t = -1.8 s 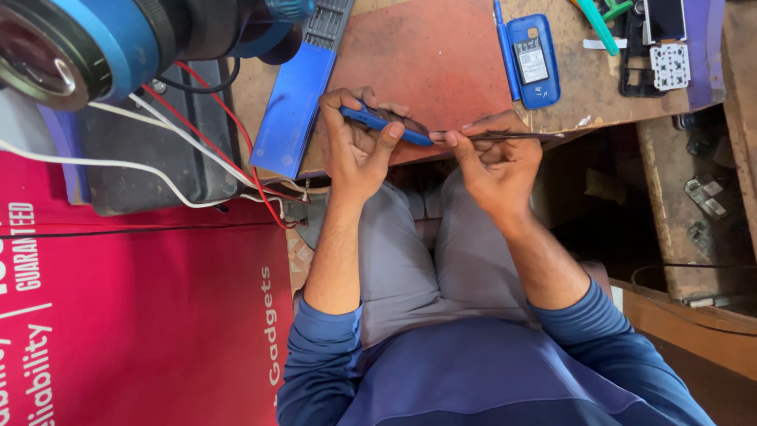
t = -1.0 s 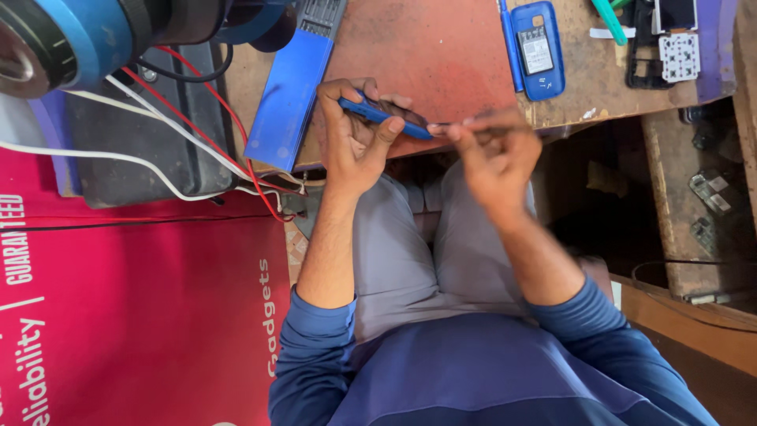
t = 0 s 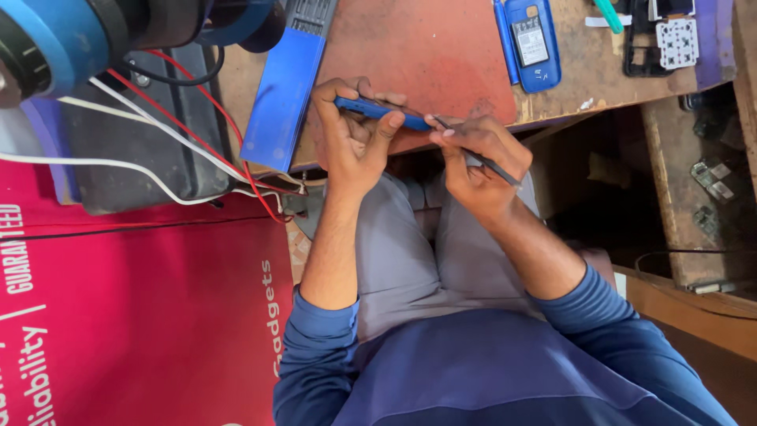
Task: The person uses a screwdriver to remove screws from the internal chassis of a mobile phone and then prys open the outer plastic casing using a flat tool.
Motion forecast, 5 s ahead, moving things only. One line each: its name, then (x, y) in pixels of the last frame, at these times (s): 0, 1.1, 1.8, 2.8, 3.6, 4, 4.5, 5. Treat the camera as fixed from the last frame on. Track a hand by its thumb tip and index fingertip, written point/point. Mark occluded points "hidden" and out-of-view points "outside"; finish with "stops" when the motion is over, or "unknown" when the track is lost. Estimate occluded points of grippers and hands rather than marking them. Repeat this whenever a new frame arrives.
blue mobile phone body: (382, 114) (401, 125) (387, 100) (388, 100) (394, 106) (398, 110) (392, 112) (391, 113)
blue phone front cover with keypad: (383, 110) (403, 121) (388, 96) (389, 96) (395, 102) stops
metal tweezers: (478, 154) (482, 168) (525, 120) (477, 163) (500, 108) (517, 115) (485, 102) (475, 112)
left hand: (403, 114)/(353, 87) (404, 158)/(363, 124) (418, 104)/(355, 57) (422, 110)/(359, 70) (424, 119)/(369, 74) (429, 123)/(374, 78) (430, 122)/(376, 79) (431, 124)/(379, 82)
right hand: (444, 131)/(453, 135) (439, 149)/(454, 141) (479, 114)/(498, 106) (452, 133)/(465, 144) (456, 112)/(474, 106) (469, 110)/(492, 104) (438, 106)/(457, 98) (436, 115)/(454, 110)

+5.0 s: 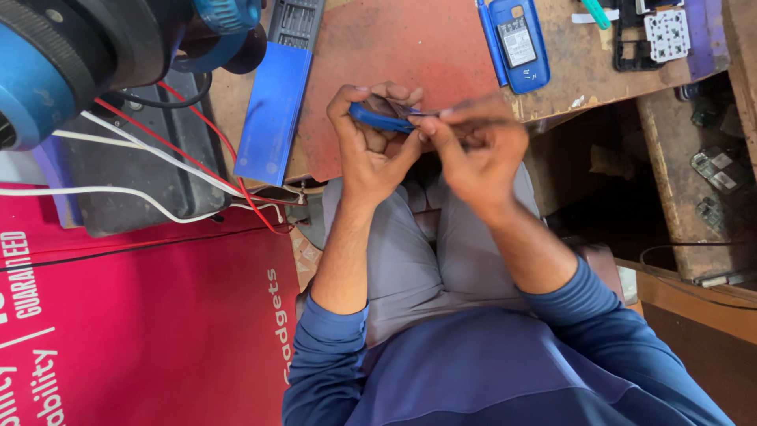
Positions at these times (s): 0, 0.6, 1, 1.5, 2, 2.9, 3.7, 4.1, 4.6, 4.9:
blue mobile phone body: (383, 121) (385, 128) (381, 126) (383, 126) (392, 129) (404, 129) (409, 139) (403, 107) (391, 118) (364, 114)
blue phone front cover with keypad: (386, 114) (388, 120) (384, 119) (385, 121) (394, 123) (407, 120) (416, 117) (424, 87) (409, 89) (437, 66)
metal tweezers: (466, 116) (464, 120) (466, 119) (444, 171) (470, 145) (527, 145) (508, 132) (494, 109) (442, 137) (495, 83)
left hand: (424, 129)/(368, 91) (424, 138)/(371, 100) (424, 130)/(368, 95) (438, 136)/(369, 94) (439, 138)/(381, 98) (419, 121)/(386, 88) (413, 127)/(391, 94) (400, 119)/(383, 73) (400, 117)/(379, 79) (401, 117)/(353, 76)
right hand: (428, 121)/(445, 115) (435, 125)/(453, 112) (426, 123)/(444, 114) (406, 150)/(426, 150) (425, 142)/(450, 133) (462, 138)/(494, 128) (454, 126)/(475, 120) (449, 90)/(470, 86) (422, 107)/(429, 106) (472, 45)/(483, 43)

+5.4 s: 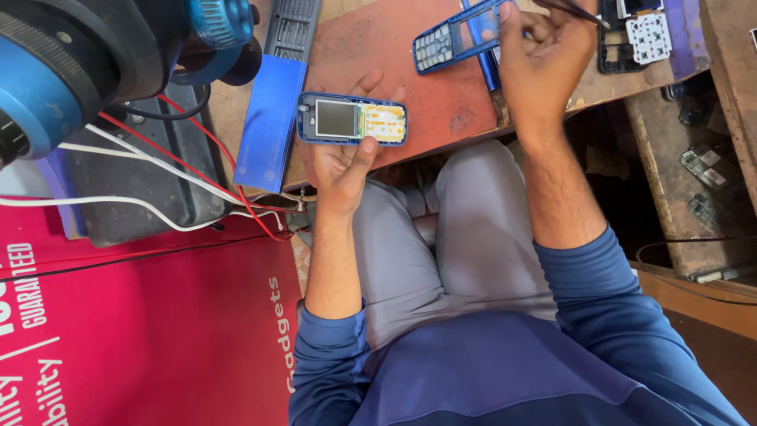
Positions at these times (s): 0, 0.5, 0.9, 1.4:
blue mobile phone body: (352, 121) (361, 124) (379, 145) (419, 183)
blue phone front cover with keypad: (459, 38) (410, 62) stops
metal tweezers: (565, 6) (481, 12) (611, 29) (602, 28)
left hand: (374, 139)/(336, 80) (374, 157)/(333, 79) (387, 191)/(356, 102) (401, 240)/(407, 108)
right hand: outside (458, 17)/outside (569, 5)/outside (572, 10)/(574, 7)

